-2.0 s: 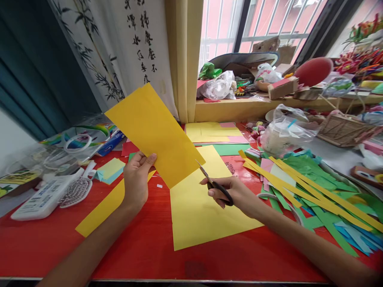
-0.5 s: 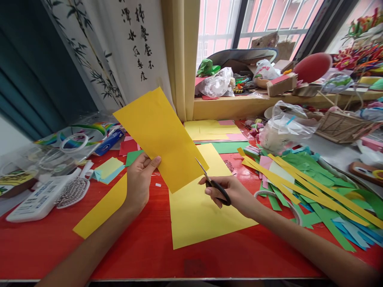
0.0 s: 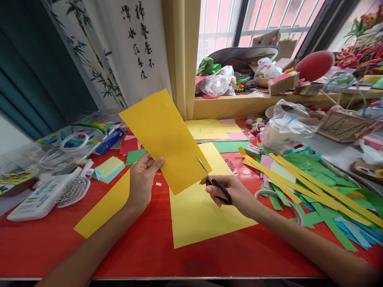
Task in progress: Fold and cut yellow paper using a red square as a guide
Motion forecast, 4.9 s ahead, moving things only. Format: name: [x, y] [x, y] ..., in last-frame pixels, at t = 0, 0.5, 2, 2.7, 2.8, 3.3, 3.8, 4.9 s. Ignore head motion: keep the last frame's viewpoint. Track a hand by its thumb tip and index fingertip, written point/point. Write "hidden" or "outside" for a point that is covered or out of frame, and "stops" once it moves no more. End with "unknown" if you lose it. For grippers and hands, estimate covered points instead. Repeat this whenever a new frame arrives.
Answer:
folded yellow paper: [166, 140] [167, 142] [176, 149] [176, 148] [176, 148] [178, 152] [180, 154] [185, 159]
left hand: [164, 158]/[164, 151] [165, 158]/[165, 152] [172, 163]/[172, 155] [173, 164]/[173, 155] [173, 164]/[173, 155] [175, 166]/[176, 157] [176, 167]/[177, 159] [180, 169]/[181, 162]
right hand: [205, 186]/[203, 189] [204, 186]/[206, 192] [206, 185]/[218, 197] [206, 186]/[216, 198] [206, 186]/[217, 197] [207, 186]/[217, 197] [206, 186]/[217, 193] [208, 187]/[215, 193]

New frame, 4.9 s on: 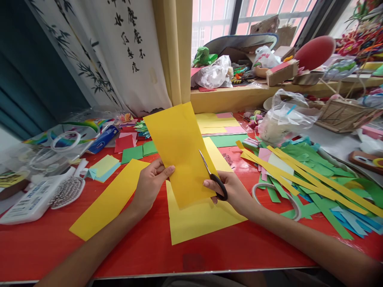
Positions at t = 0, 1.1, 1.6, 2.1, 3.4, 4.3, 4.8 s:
folded yellow paper: [180, 155] [185, 161] [186, 162] [186, 162] [190, 166] [190, 167] [200, 186]
black-handled scissors: [214, 176] [216, 174] [216, 174] [216, 175] [217, 174] [253, 140] [236, 156]
left hand: [175, 166]/[176, 158] [179, 170]/[181, 160] [180, 171]/[182, 161] [180, 171]/[181, 161] [183, 174]/[184, 164] [180, 170]/[181, 162] [191, 185]/[194, 179]
right hand: [204, 183]/[212, 189] [206, 179]/[216, 187] [205, 179]/[212, 187] [205, 182]/[210, 187] [207, 178]/[208, 184] [249, 134]/[239, 133] [222, 159]/[219, 153]

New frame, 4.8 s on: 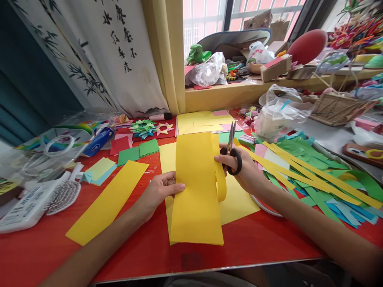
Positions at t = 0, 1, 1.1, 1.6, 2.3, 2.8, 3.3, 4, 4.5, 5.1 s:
folded yellow paper: [196, 185] [195, 193] [195, 196] [186, 192] [178, 175] [176, 174] [179, 178] [182, 182] stops
black-handled scissors: [230, 153] [227, 156] [228, 156] [223, 155] [214, 178] [216, 173] [210, 180] stops
left hand: [186, 185]/[190, 178] [188, 191]/[193, 182] [188, 191]/[193, 182] [183, 179]/[185, 177] [172, 170]/[174, 165] [170, 169]/[171, 167] [175, 173]/[177, 166] [179, 175]/[181, 170] [178, 176]/[181, 169] [180, 177]/[183, 172]
right hand: [217, 157]/[214, 151] [214, 162]/[213, 157] [214, 163]/[213, 158] [212, 160]/[212, 153] [203, 182]/[216, 191] [204, 178]/[207, 182] [197, 184]/[207, 192] [197, 180]/[206, 189] [196, 181]/[205, 188] [196, 179]/[203, 188]

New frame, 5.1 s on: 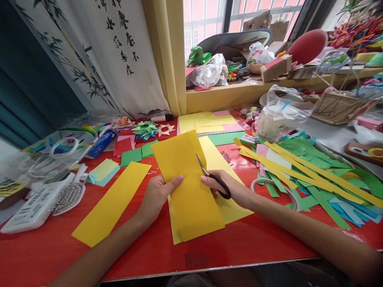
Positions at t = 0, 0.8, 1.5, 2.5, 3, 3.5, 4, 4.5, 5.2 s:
folded yellow paper: [187, 183] [189, 188] [190, 189] [195, 198] [202, 209] [202, 212] [175, 184] [182, 187] [185, 190]
black-handled scissors: [212, 177] [211, 180] [211, 180] [215, 180] [218, 175] [219, 174] [223, 155] [221, 152] [229, 152]
left hand: [183, 177]/[186, 173] [184, 180]/[188, 175] [184, 179]/[187, 174] [191, 186]/[194, 183] [197, 192]/[201, 193] [199, 194]/[201, 193] [173, 169]/[173, 168] [178, 171]/[179, 167] [180, 172]/[183, 168]
right hand: [199, 179]/[206, 188] [199, 182]/[201, 190] [200, 185]/[204, 192] [203, 182]/[205, 190] [207, 176]/[206, 186] [208, 173]/[205, 183] [225, 161]/[226, 147] [218, 159]/[213, 150] [194, 166]/[192, 160]

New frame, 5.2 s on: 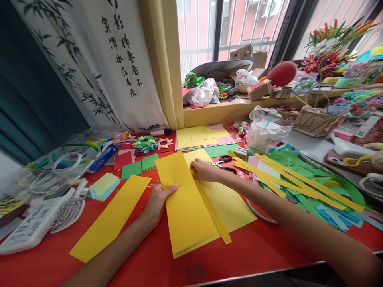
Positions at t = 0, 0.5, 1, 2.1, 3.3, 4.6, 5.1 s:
folded yellow paper: [184, 202] [176, 197] [172, 193] [176, 200] [186, 208] [227, 200] [220, 222]
cut yellow paper strips: [212, 209] [212, 208] [213, 207] [212, 208] [273, 168] [299, 160] [299, 160]
left hand: [179, 184]/[182, 180] [173, 181]/[173, 178] [171, 180]/[171, 174] [174, 183]/[176, 180] [181, 187]/[184, 186] [171, 180]/[166, 174] [171, 176]/[181, 182]
right hand: [192, 178]/[190, 172] [190, 177]/[190, 173] [190, 175]/[189, 170] [192, 174]/[192, 169] [269, 137]/[276, 134] [213, 173]/[224, 174] [193, 191]/[211, 188]

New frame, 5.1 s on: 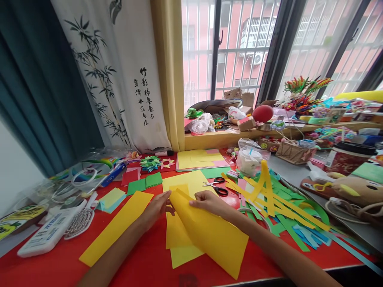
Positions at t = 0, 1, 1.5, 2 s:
folded yellow paper: [209, 231] [191, 219] [179, 249] [203, 198]
left hand: [174, 191]/[180, 197] [162, 198]/[166, 193] [170, 198]/[173, 195] unknown
right hand: [189, 204]/[205, 203] [201, 188]/[206, 195] [196, 188]/[192, 189] [215, 199]/[199, 192]

